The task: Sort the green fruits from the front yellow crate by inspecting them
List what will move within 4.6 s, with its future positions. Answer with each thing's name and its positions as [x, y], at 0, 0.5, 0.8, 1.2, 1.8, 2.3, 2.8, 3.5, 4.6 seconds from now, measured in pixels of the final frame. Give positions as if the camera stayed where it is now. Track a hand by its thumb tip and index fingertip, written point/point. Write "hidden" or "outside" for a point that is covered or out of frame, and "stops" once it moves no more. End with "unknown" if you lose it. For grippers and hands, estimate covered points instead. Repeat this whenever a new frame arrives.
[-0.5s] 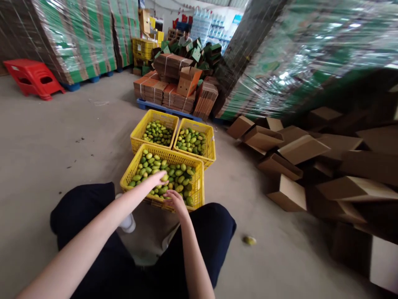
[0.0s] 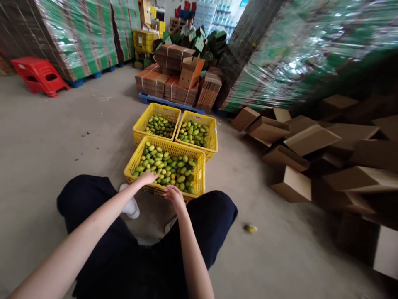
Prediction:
light green mango: hidden hidden hidden hidden hidden hidden hidden [177, 166] [177, 185]
right hand: [166, 187]/[167, 188] [154, 205]/[154, 204] [153, 206]/[152, 205] [146, 210]/[147, 210] [155, 216]/[155, 215] [171, 191]/[171, 192] [183, 167]/[185, 169] [182, 161]/[180, 166] [173, 184]/[178, 186]

